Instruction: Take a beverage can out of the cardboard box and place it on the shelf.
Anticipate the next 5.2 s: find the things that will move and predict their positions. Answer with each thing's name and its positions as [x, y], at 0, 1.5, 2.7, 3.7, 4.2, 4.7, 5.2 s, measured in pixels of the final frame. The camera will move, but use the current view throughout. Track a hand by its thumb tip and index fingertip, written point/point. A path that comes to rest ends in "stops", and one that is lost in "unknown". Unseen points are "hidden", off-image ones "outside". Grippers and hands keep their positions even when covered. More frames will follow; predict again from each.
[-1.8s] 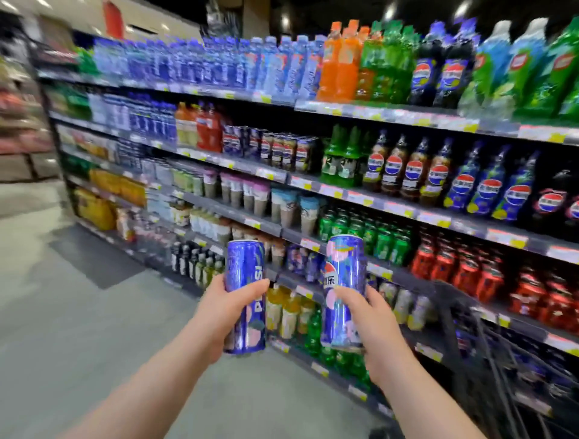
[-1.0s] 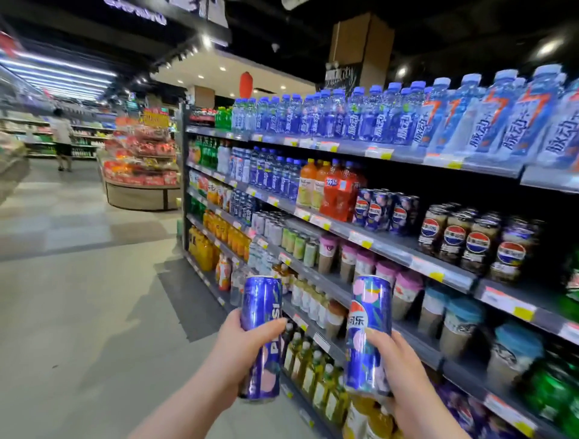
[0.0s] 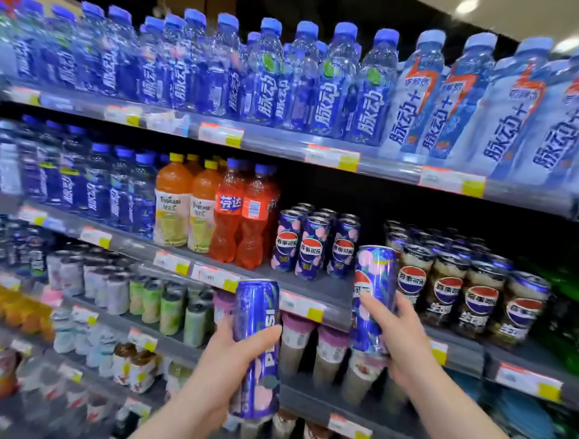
blue peach Pepsi can: [374, 300] [341, 255] stops
blue peach Pepsi can: [256, 349] [284, 251] [338, 258] [365, 265] [368, 261] [364, 258] [364, 257]
left hand: [285, 333]/[270, 322] [298, 247]/[297, 238] [352, 268]/[351, 243] [309, 266]/[307, 271] stops
right hand: [359, 296]/[365, 289] [330, 276]/[344, 260] [337, 248]/[342, 237] [349, 281]/[369, 257] [351, 275]/[373, 262] [355, 271]/[376, 255] [369, 244]/[370, 216]

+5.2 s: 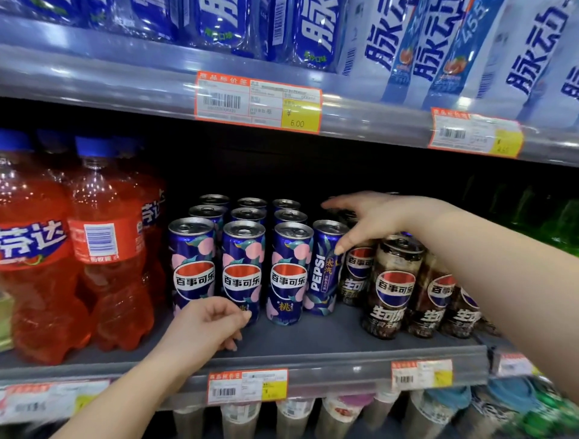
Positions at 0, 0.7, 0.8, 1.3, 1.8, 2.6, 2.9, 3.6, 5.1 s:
blue peach Pepsi can: [289, 273] [289, 273] [289, 273] [289, 273] [289, 273] [289, 274] [290, 275] [322, 255] [299, 273]
blue peach Pepsi can: [325, 267] [320, 241] [319, 239] [318, 238] [316, 236] hidden hidden [310, 216] hidden
left hand: [250, 311]/[249, 324] [248, 313]/[244, 324] [247, 314]/[243, 326] [250, 315]/[245, 325] [249, 316]/[245, 326] [251, 318]/[247, 329] [251, 317]/[247, 326] [252, 312]/[249, 321] [194, 314]/[190, 309]
right hand: [332, 248]/[318, 201] [319, 226]/[315, 206] [320, 224]/[314, 205] [319, 230]/[308, 197] [315, 229]/[306, 195] [290, 256]/[273, 219] [284, 264]/[272, 221] [324, 243]/[311, 207] [236, 250]/[230, 216]

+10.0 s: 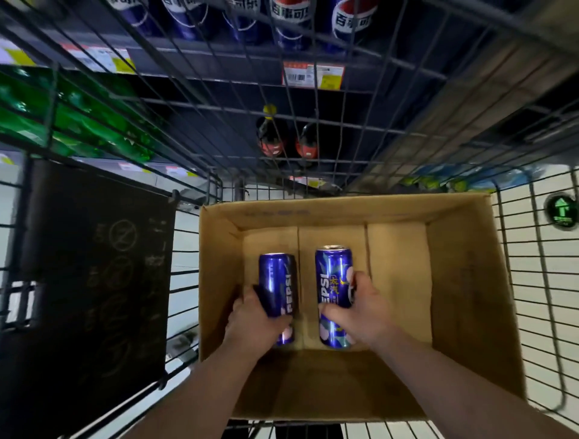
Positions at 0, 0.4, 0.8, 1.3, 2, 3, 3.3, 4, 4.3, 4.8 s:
blue peach Pepsi can: [336, 296] [360, 307] [367, 292] hidden hidden hidden hidden hidden hidden hidden
blue peach Pepsi can: [278, 297] [294, 296] [207, 289] hidden hidden hidden hidden hidden hidden hidden
left hand: [296, 316]/[255, 282] [318, 315]/[288, 291] [272, 344]/[222, 282] unknown
right hand: [314, 308]/[337, 284] [339, 315]/[364, 291] [328, 310]/[371, 257] unknown

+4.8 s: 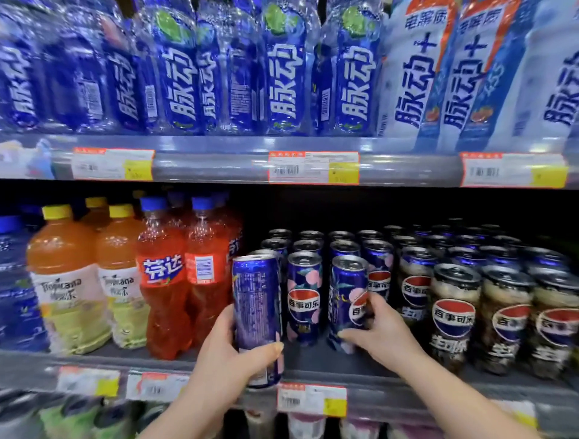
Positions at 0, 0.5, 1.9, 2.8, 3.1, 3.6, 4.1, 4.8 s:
blue peach Pepsi can: [347, 303] [341, 299] [336, 303] stops
blue peach Pepsi can: [258, 320] [272, 316] [386, 305] [387, 304] [386, 304] [386, 303] [384, 313] [384, 313]
blue peach Pepsi can: [263, 292] [263, 292] [263, 292] [263, 292] [263, 292] [263, 292] [264, 300] [264, 310]
left hand: [280, 351]/[263, 311] [293, 348]/[282, 303] [296, 336]/[293, 332] [280, 334]/[279, 329] [281, 333]/[278, 330] [273, 324]/[272, 315] [283, 278]/[279, 238] [282, 293]/[285, 248]
right hand: [338, 338]/[349, 305] [344, 307]/[366, 273] [388, 299]/[378, 252] [383, 298]/[379, 250] [384, 295]/[372, 247] [384, 294]/[373, 243] [288, 285]/[298, 250] [286, 290]/[290, 255]

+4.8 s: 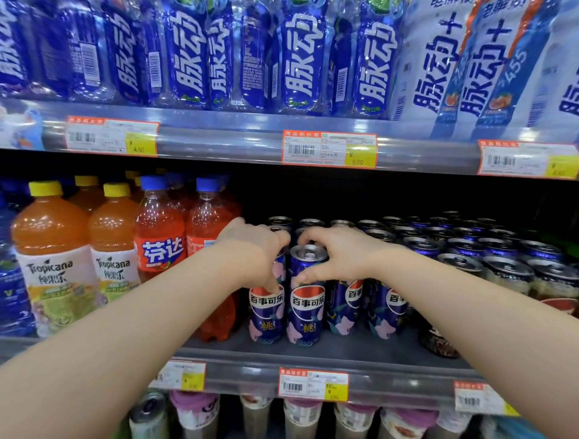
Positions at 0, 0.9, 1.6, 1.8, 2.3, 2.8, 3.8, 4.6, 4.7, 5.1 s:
left hand: [286, 279]/[289, 234] [319, 281]/[320, 235] [317, 280]/[320, 235] [316, 282]/[322, 238] [318, 281]/[322, 238] [309, 288]/[315, 224] [281, 285]/[294, 237] [310, 280]/[308, 237] [310, 281]/[309, 236] [287, 283]/[290, 232]
right hand: [292, 277]/[294, 242] [331, 285]/[343, 254] [382, 280]/[369, 233] [397, 283]/[378, 241] [394, 285]/[379, 242] [404, 300]/[373, 254] [402, 296]/[372, 252] [344, 291]/[340, 251] [344, 292]/[337, 250] [397, 300]/[372, 252]

